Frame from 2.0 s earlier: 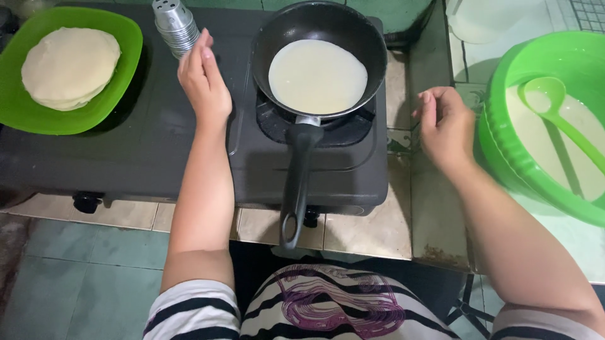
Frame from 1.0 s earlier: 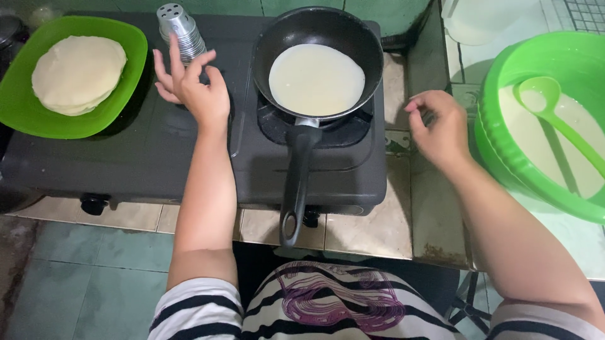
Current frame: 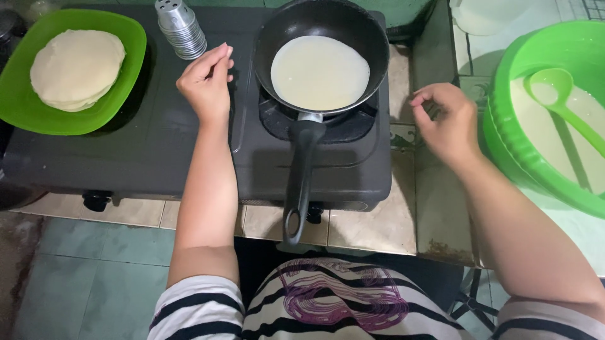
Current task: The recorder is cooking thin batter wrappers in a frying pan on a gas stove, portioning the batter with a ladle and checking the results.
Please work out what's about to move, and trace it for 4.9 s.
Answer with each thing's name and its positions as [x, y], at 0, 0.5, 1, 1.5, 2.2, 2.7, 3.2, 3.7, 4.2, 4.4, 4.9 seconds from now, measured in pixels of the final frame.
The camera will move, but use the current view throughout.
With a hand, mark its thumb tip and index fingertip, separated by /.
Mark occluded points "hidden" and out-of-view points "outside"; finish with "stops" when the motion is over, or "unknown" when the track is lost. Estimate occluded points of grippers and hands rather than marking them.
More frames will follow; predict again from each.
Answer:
left hand: [226, 52]/[224, 45] [219, 51]/[221, 48] [198, 55]/[227, 74] [184, 64]/[225, 75] [161, 55]/[184, 80] [169, 57]/[186, 87] [170, 61]/[186, 82] stops
right hand: [417, 106]/[419, 103] [408, 108]/[415, 105] [412, 102]/[419, 102] [420, 97]/[419, 97] [450, 83]/[447, 116] [472, 76]/[470, 122] [458, 80]/[455, 126] [454, 81]/[453, 121] [452, 81]/[451, 120] [451, 81]/[450, 119] [432, 97]/[425, 105]

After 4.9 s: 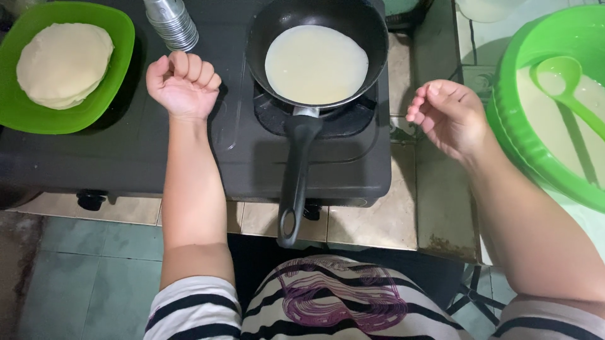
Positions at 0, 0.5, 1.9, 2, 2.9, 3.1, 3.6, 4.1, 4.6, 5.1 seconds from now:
left hand: [160, 58]/[177, 78] [162, 58]/[177, 78] [191, 67]/[189, 63] [190, 66]/[193, 56] [205, 54]/[209, 53] stops
right hand: [432, 89]/[424, 96] [452, 73]/[443, 102] [428, 82]/[416, 101] [429, 82]/[417, 101] [425, 84]/[414, 103] stops

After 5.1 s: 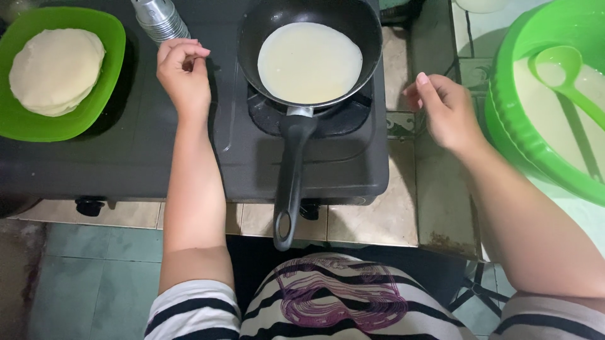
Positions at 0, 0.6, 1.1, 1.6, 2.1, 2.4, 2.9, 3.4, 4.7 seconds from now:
left hand: [201, 53]/[204, 53] [200, 54]/[204, 52] [200, 54]/[204, 53] [200, 53]/[204, 53] [198, 55]/[204, 53] [198, 54]/[202, 52] [184, 46]/[202, 51] [168, 47]/[203, 55] [174, 44]/[205, 56]

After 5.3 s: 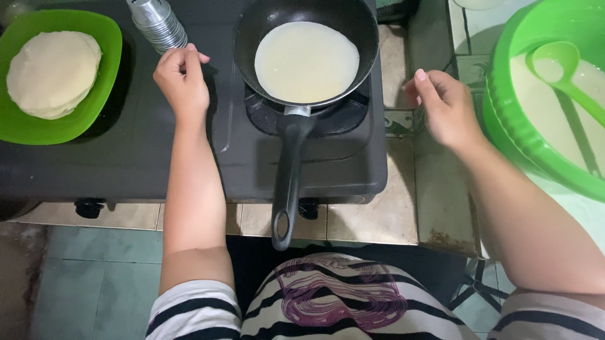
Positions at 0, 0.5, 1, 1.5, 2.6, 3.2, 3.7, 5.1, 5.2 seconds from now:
left hand: [192, 45]/[203, 60] [191, 45]/[202, 59] [193, 46]/[201, 59] [193, 46]/[202, 67] [204, 60]/[199, 83] [203, 61]/[201, 82] [202, 61]/[201, 82] [165, 61]/[161, 18] [167, 63]/[161, 18]
right hand: [418, 73]/[411, 92] [418, 75]/[412, 94] [416, 74]/[410, 95] [410, 80]/[409, 97] [405, 90]/[406, 94] [408, 86]/[407, 96] [408, 86]/[409, 94] [431, 96]/[448, 34] [429, 96]/[447, 34]

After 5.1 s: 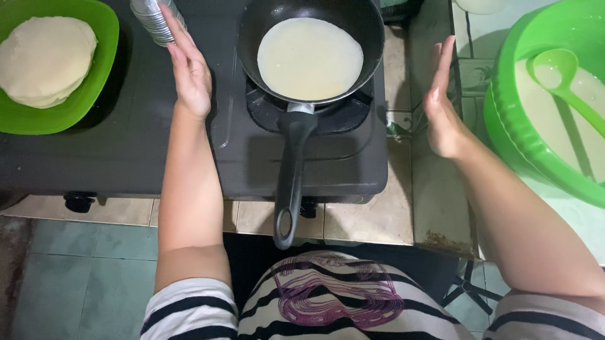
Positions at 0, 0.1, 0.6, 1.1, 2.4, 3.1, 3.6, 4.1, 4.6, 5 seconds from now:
left hand: [169, 52]/[166, 8] [171, 54]/[166, 8] [171, 52]/[171, 7] [179, 53]/[167, 10] [195, 56]/[195, 61] [189, 58]/[188, 63] [183, 43]/[174, 13] [156, 32]/[150, 7] [207, 70]/[180, 23] [196, 75]/[165, 30]
right hand: [437, 99]/[455, 38] [435, 100]/[455, 38] [437, 96]/[455, 36] [435, 95]/[454, 37] [432, 77]/[454, 38] [439, 75]/[456, 43] [431, 79]/[455, 36] [437, 73]/[455, 37] [437, 86]/[457, 38] [443, 87]/[459, 36]

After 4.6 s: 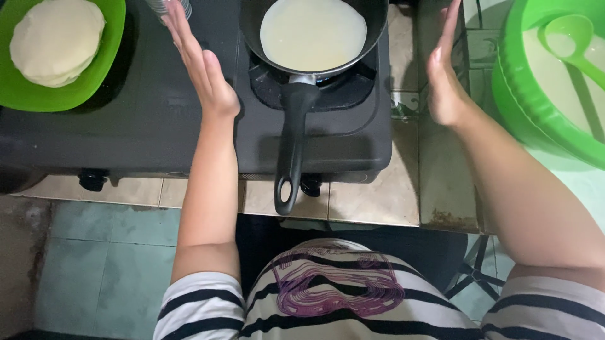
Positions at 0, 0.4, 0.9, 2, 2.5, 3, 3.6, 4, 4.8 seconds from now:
left hand: [206, 56]/[176, 10] [195, 61]/[163, 18] [194, 57]/[162, 15] [306, 191]/[302, 198] [311, 191]/[304, 199] [312, 192]/[304, 202] stops
right hand: [438, 59]/[460, 8] [444, 59]/[461, 5] [451, 47]/[461, 4] [447, 37]/[431, 29] [446, 38]/[433, 27] [446, 39]/[435, 30] [444, 41]/[434, 33] stops

